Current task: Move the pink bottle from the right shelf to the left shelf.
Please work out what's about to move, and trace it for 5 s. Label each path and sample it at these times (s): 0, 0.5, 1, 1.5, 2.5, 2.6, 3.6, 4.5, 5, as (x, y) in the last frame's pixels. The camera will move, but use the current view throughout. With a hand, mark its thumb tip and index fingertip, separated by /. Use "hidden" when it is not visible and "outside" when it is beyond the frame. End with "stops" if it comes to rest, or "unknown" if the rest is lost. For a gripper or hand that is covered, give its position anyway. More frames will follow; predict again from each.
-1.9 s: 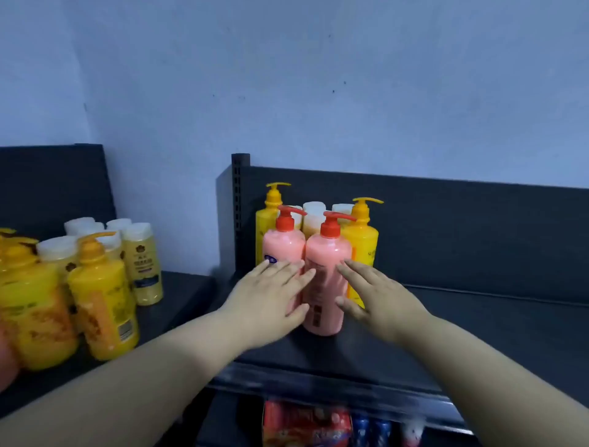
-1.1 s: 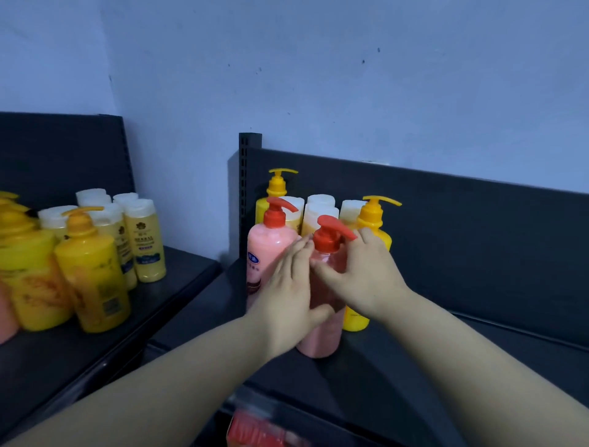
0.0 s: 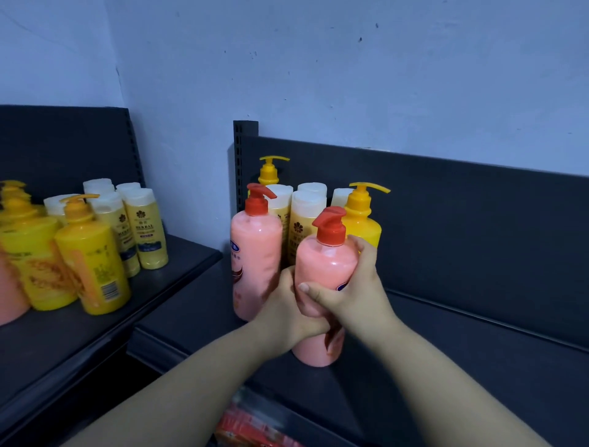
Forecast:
pink pump bottle: (324, 295) (306, 303) outside hidden hidden hidden hidden hidden hidden
left hand: (336, 326)/(310, 271) (325, 333)/(296, 270) outside unknown
right hand: (297, 289)/(345, 236) (272, 306)/(325, 231) outside unknown

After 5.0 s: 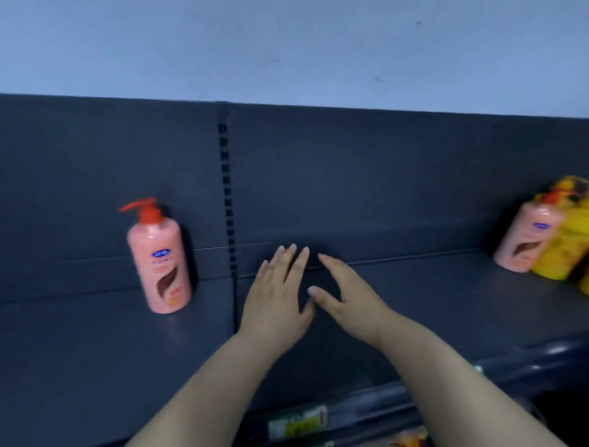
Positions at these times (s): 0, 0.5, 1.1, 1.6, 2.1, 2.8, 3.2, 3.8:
left hand: (315, 287)/(303, 239) outside outside outside outside outside outside outside
right hand: (308, 286)/(317, 248) outside outside outside outside outside outside outside

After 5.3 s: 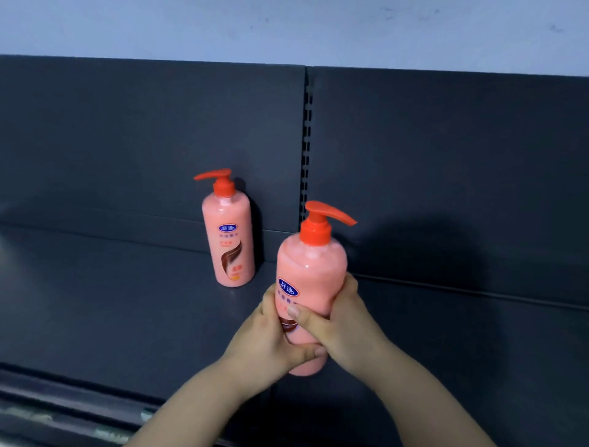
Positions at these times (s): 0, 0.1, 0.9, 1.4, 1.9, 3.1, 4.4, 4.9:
pink pump bottle: (309, 297) (275, 288) (175, 263) (180, 245) (183, 242) hidden hidden hidden
left hand: (328, 354)/(293, 283) (294, 342)/(265, 280) (188, 311)/(173, 266) (194, 288)/(180, 254) (187, 292)/(168, 264) outside outside outside
right hand: (286, 307)/(326, 266) (251, 299)/(294, 259) (154, 283)/(200, 248) (163, 261)/(205, 236) (181, 272)/(208, 266) outside outside outside

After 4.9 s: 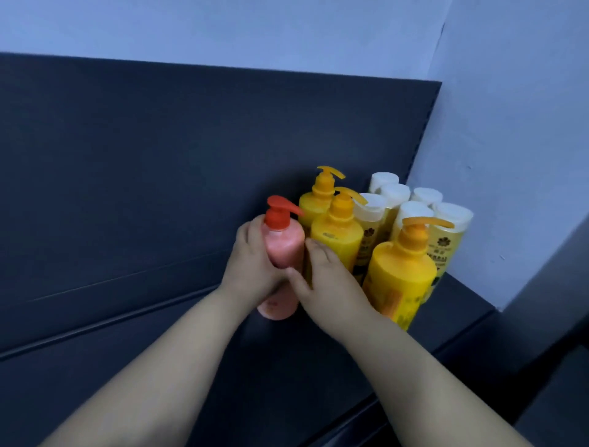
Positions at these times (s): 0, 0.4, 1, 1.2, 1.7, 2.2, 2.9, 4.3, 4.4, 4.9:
pink pump bottle: (282, 264) (253, 286) (252, 309) (175, 371) hidden hidden hidden outside hidden hidden
left hand: (292, 266)/(267, 217) (276, 299)/(239, 238) (280, 325)/(239, 265) (207, 388)/(139, 316) unknown
right hand: (283, 268)/(303, 231) (222, 281)/(250, 247) (222, 320)/(241, 262) (110, 415)/(140, 311) unknown

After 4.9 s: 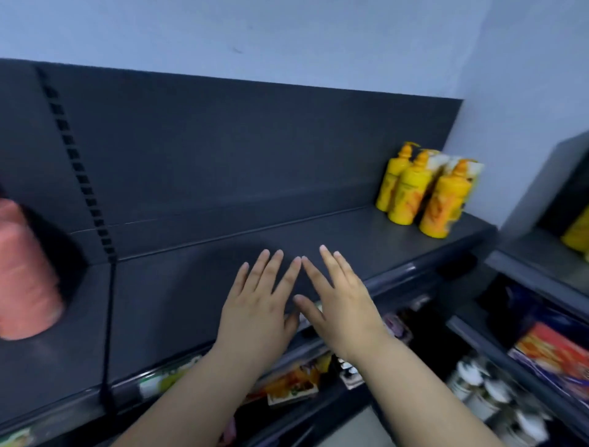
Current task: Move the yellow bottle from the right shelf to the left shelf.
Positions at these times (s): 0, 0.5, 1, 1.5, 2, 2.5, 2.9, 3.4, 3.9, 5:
yellow pump bottle with orange label: (445, 204) (445, 204) (445, 204) (445, 204) (456, 212) (461, 212) (464, 207) (435, 203) (323, 204) (218, 217)
left hand: (297, 310)/(290, 261) (423, 312)/(413, 274) (418, 235)/(412, 211) (400, 225)/(392, 207) (431, 213)/(422, 196) (481, 206)/(466, 175) (479, 204)/(469, 176) (453, 205)/(437, 177) (339, 213)/(321, 173) (230, 224)/(212, 187)
right hand: (299, 295)/(303, 252) (461, 315)/(458, 279) (449, 231)/(462, 210) (460, 207)/(488, 196) (457, 195)/(478, 181) (469, 198)/(470, 180) (467, 193)/(474, 176) (440, 198)/(433, 174) (324, 209)/(320, 173) (212, 228)/(205, 193)

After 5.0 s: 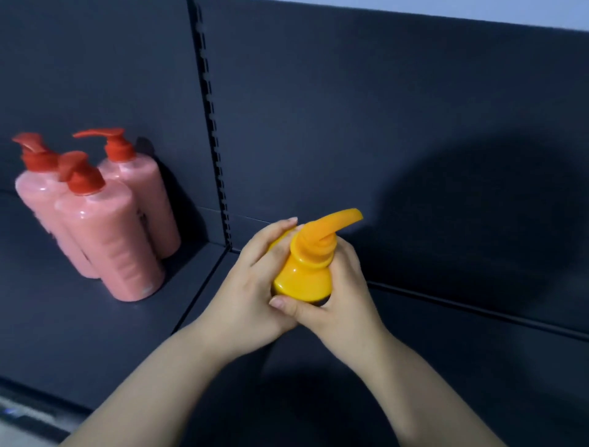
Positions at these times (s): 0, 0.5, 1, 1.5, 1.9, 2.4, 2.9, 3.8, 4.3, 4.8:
yellow pump bottle with orange label: (302, 275) (240, 235) (230, 229) (230, 229) hidden hidden hidden hidden hidden hidden
left hand: (310, 301)/(310, 227) (251, 242)/(246, 185) (243, 262)/(221, 188) outside/(491, 421) unknown
right hand: (267, 304)/(298, 229) (211, 228)/(252, 188) (238, 259)/(270, 216) outside/(526, 441) unknown

